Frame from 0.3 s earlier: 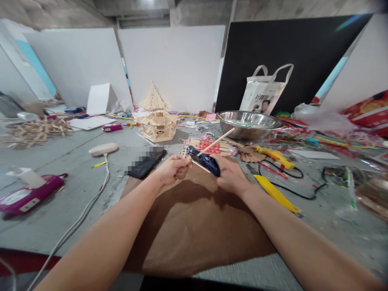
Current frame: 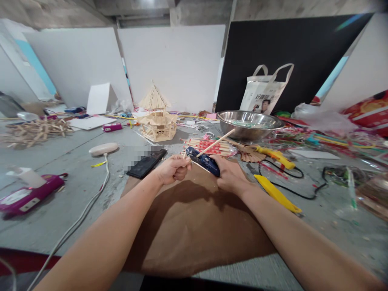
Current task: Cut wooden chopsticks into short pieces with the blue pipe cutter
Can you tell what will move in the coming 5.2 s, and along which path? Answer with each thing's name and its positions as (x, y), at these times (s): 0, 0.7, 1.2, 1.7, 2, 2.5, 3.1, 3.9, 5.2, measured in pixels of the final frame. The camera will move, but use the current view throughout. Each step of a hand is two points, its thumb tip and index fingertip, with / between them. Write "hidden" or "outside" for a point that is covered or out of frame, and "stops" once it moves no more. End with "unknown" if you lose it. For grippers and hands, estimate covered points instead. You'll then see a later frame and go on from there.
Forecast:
bunch of short chopstick pieces: (184, 155) (186, 152) (184, 167) (187, 166) (189, 167) (190, 168) (194, 171) (199, 173) (200, 176)
wooden chopstick: (212, 145) (233, 164) (241, 172) (249, 180) (249, 180) (249, 180) (205, 170) (202, 170) (201, 176)
left hand: (189, 161)/(187, 169) (191, 158)/(189, 167) (192, 162)/(190, 165) (193, 162)/(194, 161) (196, 169)/(196, 166) (196, 172)/(197, 170) (204, 175)/(204, 171) (209, 180)/(213, 178) (206, 179)/(203, 184)
right hand: (214, 175)/(208, 158) (215, 170)/(214, 161) (211, 170)/(221, 159) (208, 170)/(210, 170) (208, 177)/(210, 180) unknown

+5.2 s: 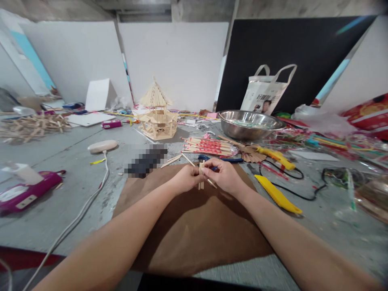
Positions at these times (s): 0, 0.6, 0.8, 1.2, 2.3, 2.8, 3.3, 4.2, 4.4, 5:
blue pipe cutter: (209, 158) (209, 158) (209, 158) (209, 158) (209, 158) (209, 158) (209, 158) (216, 166) (216, 165) (230, 138)
bunch of short chopstick pieces: (201, 175) (189, 161) (192, 161) (199, 163) (203, 175) (204, 175) (204, 174) (197, 169) (198, 169) (195, 164)
left hand: (208, 178)/(205, 183) (198, 158)/(200, 162) (194, 156)/(198, 158) (196, 161)/(198, 161) (208, 180)/(204, 184) (209, 181)/(206, 184) (209, 181)/(209, 182) (205, 171)/(204, 174) (205, 173)/(203, 175) (201, 169)/(199, 172)
right hand: (204, 170)/(201, 170) (204, 165)/(205, 163) (200, 168)/(200, 166) (208, 164)/(205, 165) (202, 173)/(204, 176) (203, 174)/(206, 178) (203, 173)/(208, 177) (220, 167)/(225, 168) (222, 174)/(225, 172) (228, 156)/(226, 151)

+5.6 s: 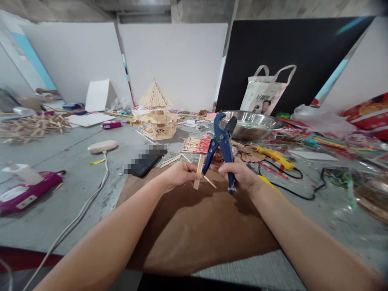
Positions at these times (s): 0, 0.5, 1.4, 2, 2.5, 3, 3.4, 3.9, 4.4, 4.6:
blue pipe cutter: (222, 145) (213, 161) (210, 166) (211, 166) (212, 160) (213, 155) (211, 157) (204, 158) stops
bunch of short chopstick pieces: (199, 171) (191, 178) (192, 179) (191, 179) (189, 175) (181, 160) (189, 160) (189, 155) stops
left hand: (204, 177)/(203, 180) (193, 184)/(194, 187) (195, 184)/(195, 187) (193, 183)/(193, 186) (194, 180)/(191, 182) (180, 164)/(180, 165) (189, 163)/(193, 155) (192, 156)/(192, 158) (194, 155)/(196, 157) (197, 156)/(199, 158)
right hand: (220, 170)/(216, 165) (227, 177)/(207, 163) (221, 182)/(206, 173) (223, 180)/(210, 177) unknown

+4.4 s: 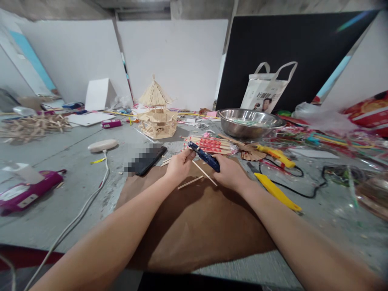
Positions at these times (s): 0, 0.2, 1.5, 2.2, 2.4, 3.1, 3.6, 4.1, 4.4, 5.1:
blue pipe cutter: (205, 157) (205, 157) (206, 158) (204, 159) (207, 158) (213, 162) stops
bunch of short chopstick pieces: (189, 151) (189, 152) (190, 153) (191, 156) (193, 161) (195, 172) (198, 177) (195, 178) (194, 177) (196, 168)
long wooden chopstick: (202, 170) (202, 170) (202, 170) (202, 170) (202, 170) (202, 170) (198, 166) (211, 149) stops
left hand: (194, 153)/(196, 156) (197, 154)/(199, 157) (196, 154)/(194, 162) (195, 156)/(194, 164) (195, 158)/(194, 165) (195, 173)/(191, 177) (193, 178)/(191, 180) (189, 178)/(195, 174) (188, 181)/(193, 182) (198, 168)/(197, 168)
right hand: (213, 170)/(211, 161) (214, 171)/(210, 160) (214, 172)/(209, 161) (211, 172)/(211, 169) (213, 170)/(214, 170) (212, 168)/(224, 158) (213, 177)/(212, 179) (211, 169)/(209, 170) (209, 168)/(207, 168) (208, 167)/(205, 167)

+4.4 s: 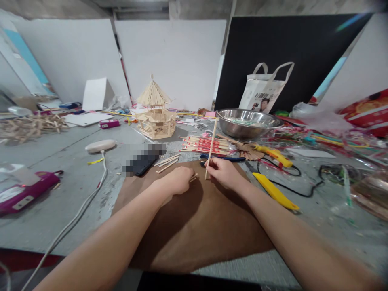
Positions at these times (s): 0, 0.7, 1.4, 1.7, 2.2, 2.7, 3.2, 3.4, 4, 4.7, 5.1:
bunch of short chopstick pieces: (193, 177) (195, 168) (196, 168) (198, 169) (199, 169) (198, 168) (200, 167) (202, 166) (202, 167) (192, 166) (191, 156)
long wooden chopstick: (211, 149) (212, 148) (210, 150) (205, 149) (203, 149) (202, 150) (205, 150) (209, 151) (209, 150) (195, 149) (195, 143)
left hand: (187, 181)/(192, 182) (196, 168)/(196, 168) (200, 170)/(201, 171) (201, 170)/(205, 168) (202, 171)/(207, 166) (201, 170)/(205, 165) (203, 171)/(206, 169) (203, 171)/(203, 174) (205, 171)/(206, 175) (198, 165)/(196, 168) (191, 160)/(188, 167)
right hand: (208, 168)/(206, 168) (207, 167)/(204, 167) (205, 170)/(201, 169) (204, 171)/(197, 170) (204, 173)/(197, 170) (204, 173)/(198, 172) (204, 168)/(200, 169) (202, 166)/(198, 162) (205, 162)/(204, 162) (216, 176)/(223, 153) (220, 173)/(222, 163)

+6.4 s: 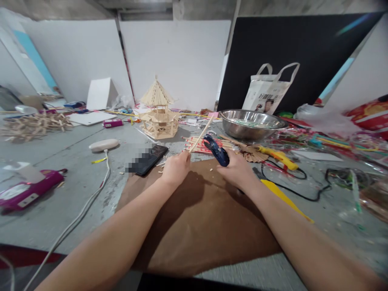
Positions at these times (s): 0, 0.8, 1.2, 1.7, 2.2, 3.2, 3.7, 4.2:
blue pipe cutter: (217, 150) (207, 158) stops
long wooden chopstick: (198, 140) (208, 142) stops
left hand: (189, 157)/(187, 160) (188, 158)/(188, 156) (189, 159)/(189, 156) (189, 159)/(189, 156) (187, 157)/(186, 159) (196, 153)/(196, 157) stops
right hand: (218, 166)/(221, 150) (211, 173)/(211, 165) (211, 172)/(212, 167) (212, 171)/(215, 167) (215, 169)/(217, 166) (213, 171)/(214, 168) (213, 173)/(213, 163) (213, 173)/(213, 161)

